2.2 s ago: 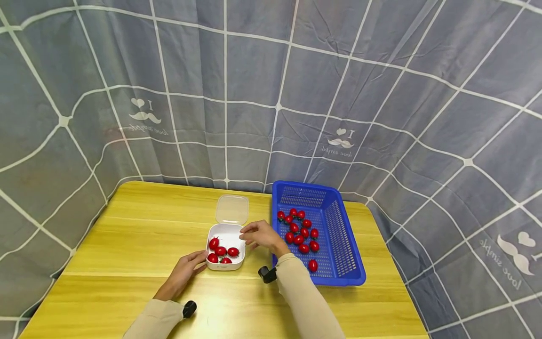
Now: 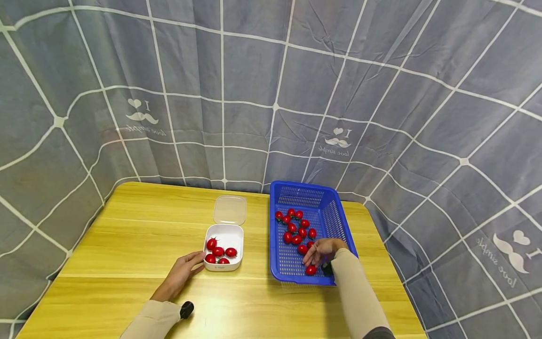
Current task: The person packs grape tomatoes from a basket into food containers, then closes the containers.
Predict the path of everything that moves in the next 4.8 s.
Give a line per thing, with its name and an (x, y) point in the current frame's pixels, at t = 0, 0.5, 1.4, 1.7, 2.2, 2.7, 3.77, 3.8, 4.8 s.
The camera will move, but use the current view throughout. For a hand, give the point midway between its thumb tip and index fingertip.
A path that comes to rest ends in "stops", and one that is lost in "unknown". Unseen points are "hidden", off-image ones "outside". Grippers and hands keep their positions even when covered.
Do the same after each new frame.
red grape tomato: (311, 270) (313, 273) (302, 261) (297, 255) (290, 244) (276, 235) (236, 243) (235, 243) (234, 258)
right hand: (308, 264) (306, 272) (296, 261) (292, 254) (284, 241) (270, 233) (230, 241) (229, 242) (226, 254)

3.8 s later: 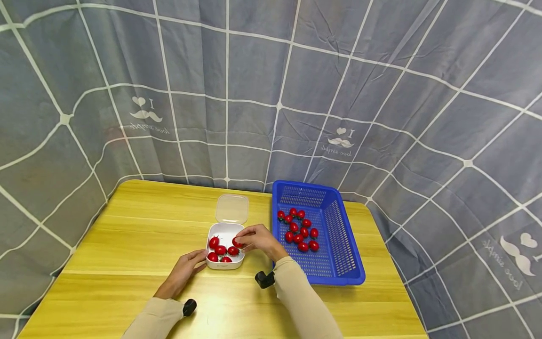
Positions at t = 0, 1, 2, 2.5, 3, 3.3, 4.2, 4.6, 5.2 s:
red grape tomato: (233, 250) (231, 248) (233, 237) stops
red grape tomato: (238, 242) (237, 257) stops
red grape tomato: (289, 236) (289, 236) (289, 236) (289, 236) (286, 237) (282, 241) (282, 232) (283, 226) (272, 224)
right hand: (232, 241) (229, 252) (270, 222) (287, 227) (287, 235) (279, 238) (278, 234) (279, 225) (266, 223)

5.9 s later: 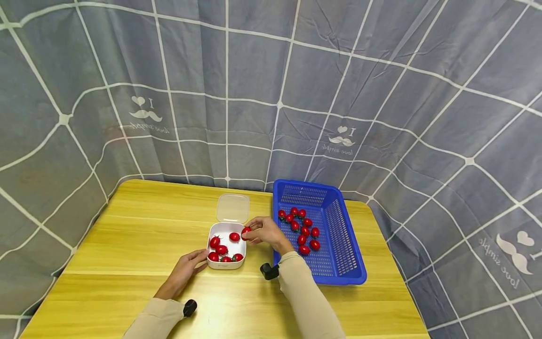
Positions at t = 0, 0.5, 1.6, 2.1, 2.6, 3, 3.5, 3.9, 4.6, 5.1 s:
red grape tomato: (246, 233) (238, 238) (236, 246) stops
red grape tomato: (295, 226) (295, 226) (295, 226) (295, 226) (295, 226) (294, 225) (287, 230) (283, 232) (283, 225) (283, 219)
right hand: (240, 233) (232, 241) (251, 226) (279, 220) (293, 223) (291, 223) (284, 232) (278, 234) (279, 224) (279, 219)

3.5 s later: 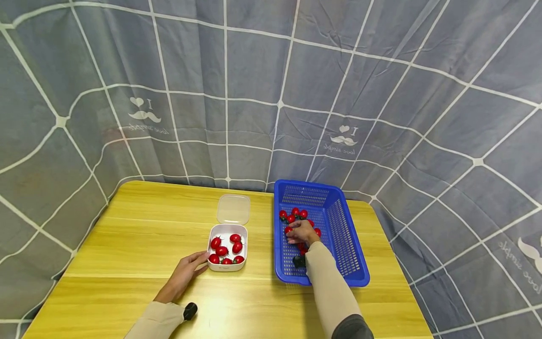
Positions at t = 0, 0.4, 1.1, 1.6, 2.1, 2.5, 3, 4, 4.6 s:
red grape tomato: (289, 231) (284, 234) (284, 226) (285, 220) (263, 224) (240, 233) (232, 234) (227, 241) (227, 241)
right hand: (285, 233) (280, 235) (280, 225) (280, 220) (259, 223) (236, 233) (228, 235) (261, 225) (290, 236)

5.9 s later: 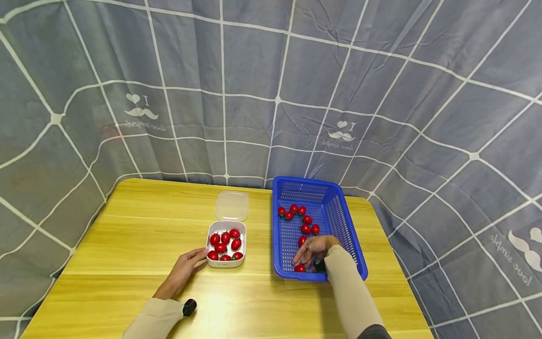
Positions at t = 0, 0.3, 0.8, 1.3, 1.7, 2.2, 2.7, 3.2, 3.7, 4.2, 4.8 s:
red grape tomato: (300, 268) (300, 268) (296, 264) (289, 248) (285, 236) (270, 231) (248, 232) (235, 238) (229, 241) stops
right hand: (297, 264) (296, 267) (291, 263) (285, 246) (280, 234) (265, 229) (244, 231) (232, 237) (231, 233) (252, 220) (282, 220)

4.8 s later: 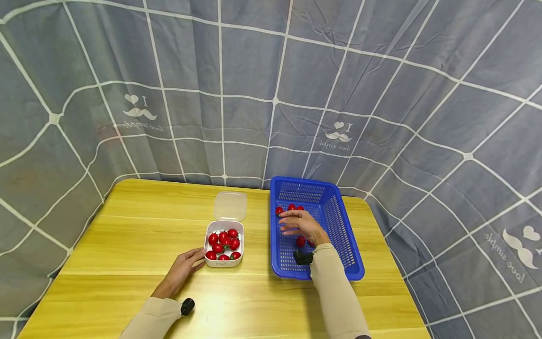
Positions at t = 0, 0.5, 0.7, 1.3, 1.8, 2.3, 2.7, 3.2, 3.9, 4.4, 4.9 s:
red grape tomato: (301, 241) (301, 241) (301, 241) (292, 255) (284, 265) (283, 264) (283, 263) (283, 248) (273, 232) (256, 234) (242, 234)
right hand: (279, 219) (298, 230) (299, 234) (288, 250) (281, 262) (279, 266) (279, 262) (280, 247) (270, 232) (253, 235) (236, 235)

